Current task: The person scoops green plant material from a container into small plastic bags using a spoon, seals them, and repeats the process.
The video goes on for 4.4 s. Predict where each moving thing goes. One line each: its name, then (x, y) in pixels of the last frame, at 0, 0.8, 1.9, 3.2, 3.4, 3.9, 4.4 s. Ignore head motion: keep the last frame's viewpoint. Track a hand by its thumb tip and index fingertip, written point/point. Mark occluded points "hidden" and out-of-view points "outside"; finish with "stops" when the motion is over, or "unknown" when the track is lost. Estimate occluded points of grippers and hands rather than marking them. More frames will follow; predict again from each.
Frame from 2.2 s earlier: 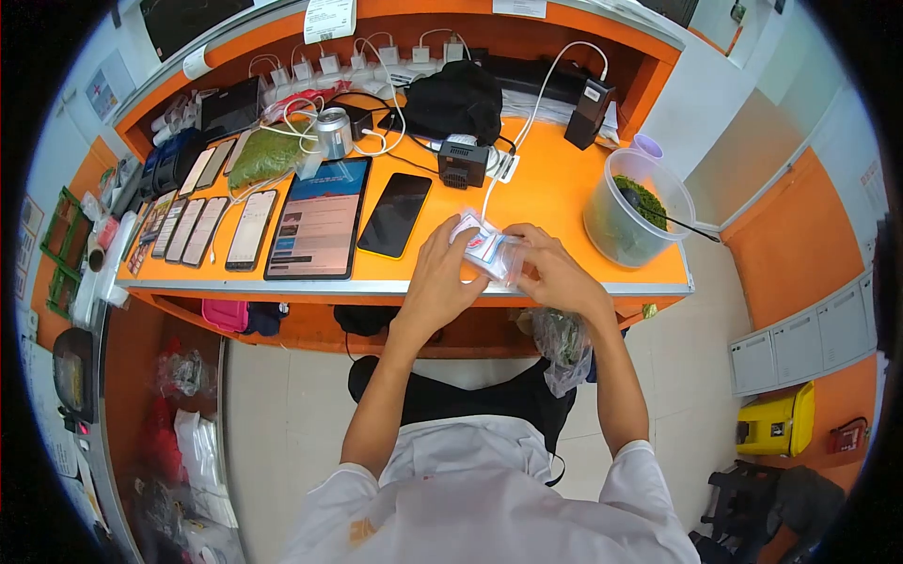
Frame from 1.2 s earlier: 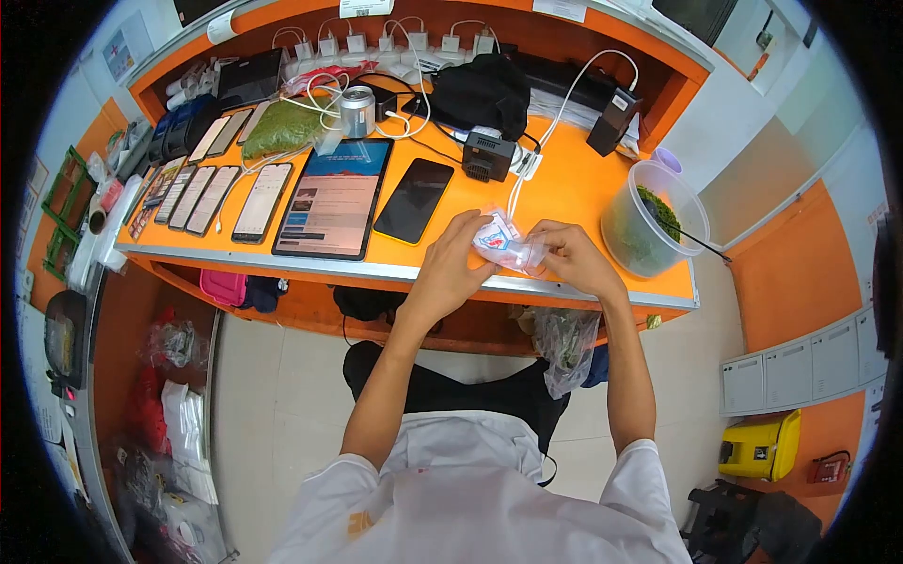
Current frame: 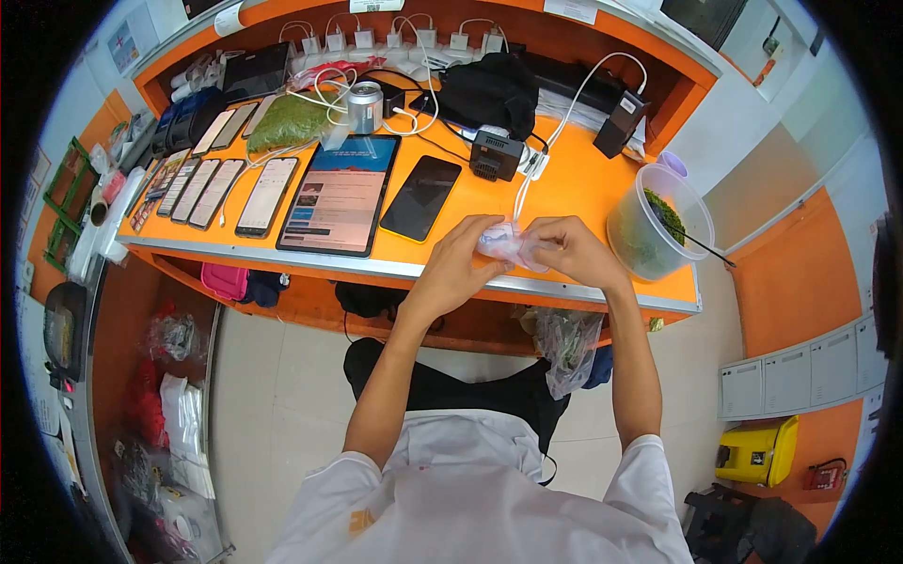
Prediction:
clear zip packet with blue and red label: (505, 244) (505, 235) (484, 221) stops
stack of small clear zip bags: (525, 251) (521, 245) (557, 236) (577, 212) (576, 216) (575, 222) (577, 226)
left hand: (512, 265)/(500, 222) (503, 249)/(496, 218) (499, 238)/(490, 225) (566, 201)/(568, 191) (565, 213)/(570, 198) (565, 219)/(570, 204) (567, 213)/(568, 197)
right hand: (530, 257)/(520, 250) (522, 252)/(520, 232) (566, 246)/(559, 225) (590, 226)/(591, 221) (584, 229)/(590, 218) (578, 237)/(587, 227) (580, 231)/(584, 217)

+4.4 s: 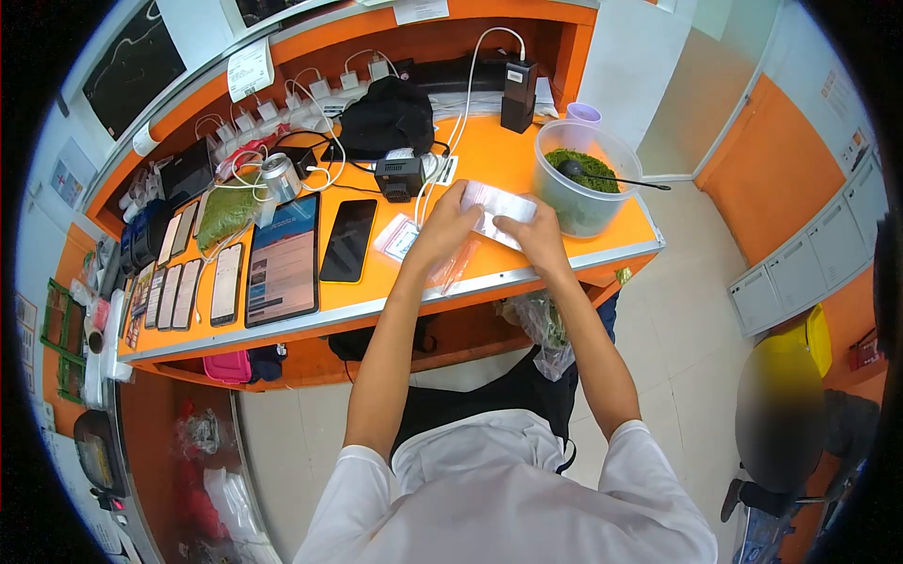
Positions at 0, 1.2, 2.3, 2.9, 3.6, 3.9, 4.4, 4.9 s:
small clear zip bag: hidden hidden (423, 405) (516, 400) (530, 325) (533, 328) (532, 325) (544, 352)
left hand: (477, 206)/(477, 190) (464, 257)/(454, 222) (409, 407)/(409, 407) (496, 400)/(502, 401) (524, 337)/(524, 337) (534, 325)/(528, 323) (522, 335)/(520, 334) (529, 362)/(523, 363)
right hand: (497, 218)/(500, 202) (521, 209)/(521, 209) (562, 375)/(566, 369) (560, 390)/(558, 387) (532, 334)/(536, 323) (543, 328)/(541, 318) (537, 337)/(534, 336) (539, 369)/(538, 365)

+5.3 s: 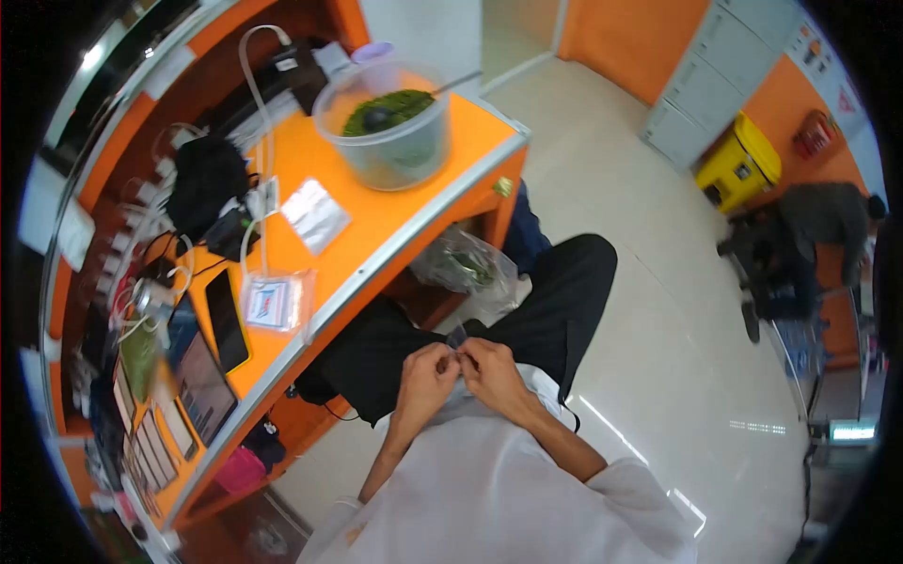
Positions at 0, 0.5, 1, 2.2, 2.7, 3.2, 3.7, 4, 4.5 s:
small clear zip bag: (459, 338) (447, 306) (449, 285) (446, 292) (401, 264) (365, 226) (380, 198) (386, 200) (383, 206)
black long-handled spoon: (420, 96) (420, 96) (420, 96) (420, 96) (420, 96) (385, 86) (378, 104) (385, 121) (388, 99)
left hand: (454, 358)/(448, 359) (443, 318)/(437, 321) (455, 302)/(442, 307) (459, 326)/(448, 266) (426, 288)/(419, 231) (390, 244)/(365, 183) (406, 207)/(383, 167) (411, 205)/(389, 165) (408, 218)/(386, 170)
right hand: (463, 358)/(462, 357) (455, 309)/(461, 306) (455, 305)/(460, 299) (454, 301)/(454, 284) (453, 119)/(449, 101) (425, 83)/(419, 79) (409, 95)/(407, 98) (406, 108)/(409, 110) (410, 90)/(414, 97)

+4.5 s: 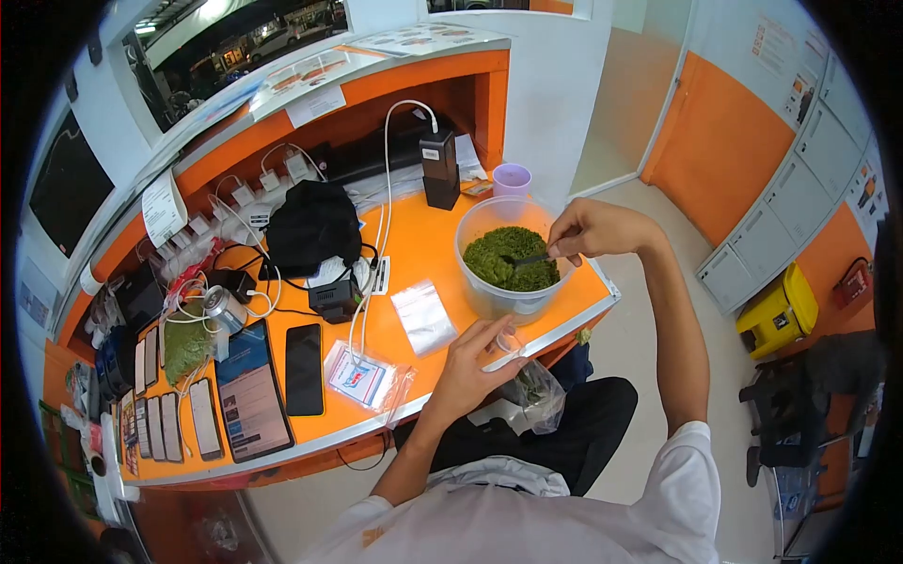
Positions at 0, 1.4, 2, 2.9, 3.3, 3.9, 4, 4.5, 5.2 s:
small clear zip bag: (502, 347) (500, 228) (500, 220) (503, 199) (467, 217) (485, 207) (488, 205) (495, 210) (516, 211)
black long-handled spoon: (535, 258) (545, 222) (530, 215) (557, 189) (544, 243) (552, 258) stops
left hand: (520, 364)/(513, 317) (500, 250)/(510, 199) (511, 251)/(509, 194) (535, 203)/(516, 188) (490, 185)/(490, 176) (487, 167)/(509, 162) (489, 168)/(508, 158) (515, 183)/(509, 158) (506, 196)/(509, 177)
right hand: (556, 259)/(554, 262) (574, 226)/(575, 229) (555, 220)/(547, 214) (610, 193)/(597, 183) (566, 246)/(559, 235) (520, 219)/(517, 204) (524, 226)/(520, 210) (547, 183)/(562, 140) (548, 185)/(548, 155)

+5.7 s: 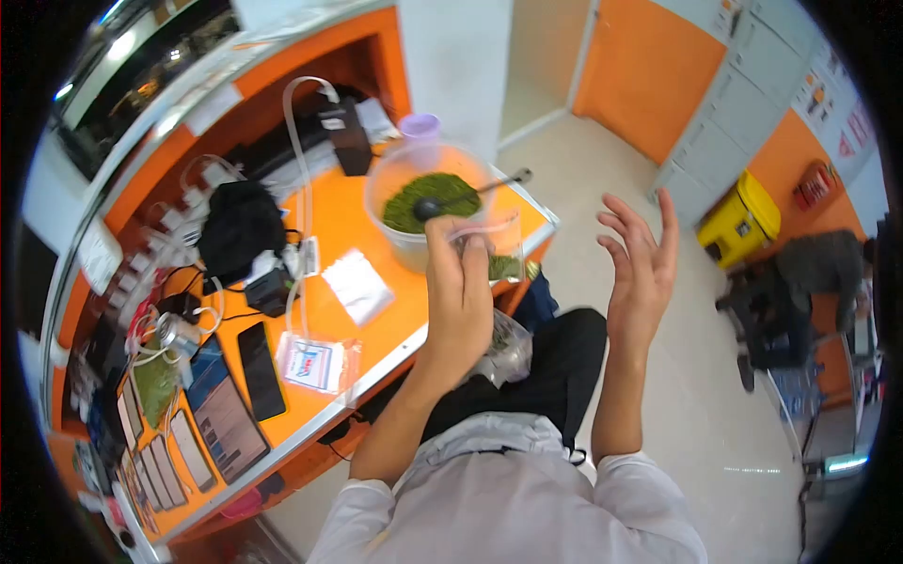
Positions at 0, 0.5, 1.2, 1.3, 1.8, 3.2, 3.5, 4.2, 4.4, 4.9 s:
small clear zip bag: (497, 248) (516, 360) (499, 368) (498, 371) (496, 377) hidden hidden hidden hidden hidden
left hand: (477, 240)/(485, 231) (514, 362)/(513, 362) (488, 364)/(492, 362) (486, 366)/(490, 364) (494, 373)/(496, 372) (411, 392)/(413, 384) (426, 394)/(428, 386) (434, 387)/(439, 380) (432, 390)/(436, 382) unknown
right hand: (615, 227)/(632, 188) (562, 355)/(567, 333) (513, 363)/(512, 356) (509, 367)/(508, 360) (502, 374)/(501, 370) (384, 311)/(381, 305) (383, 317)/(380, 307) (374, 317)/(368, 312) (370, 316)/(367, 307) (365, 324)/(359, 314)

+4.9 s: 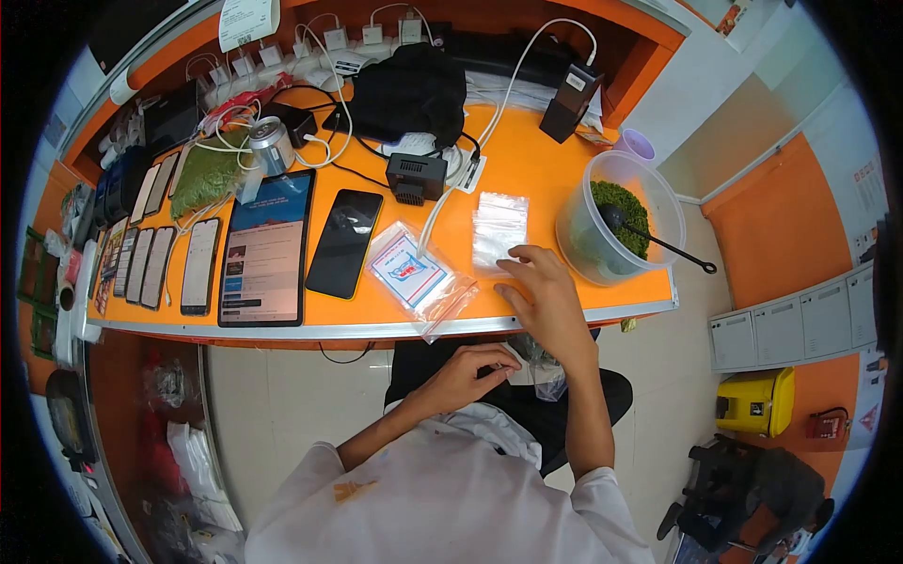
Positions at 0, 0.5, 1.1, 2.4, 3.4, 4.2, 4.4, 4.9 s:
small clear zip bag: hidden (505, 241) (576, 363) (553, 374) (551, 363) (582, 387) (584, 405) (588, 334)
right hand: (509, 280)/(510, 268) (540, 256)/(543, 252) (607, 363)/(613, 359) (549, 394)/(551, 389) (558, 386)/(567, 386) (587, 409)/(601, 389) (592, 417)/(597, 400) (685, 256)/(688, 244)

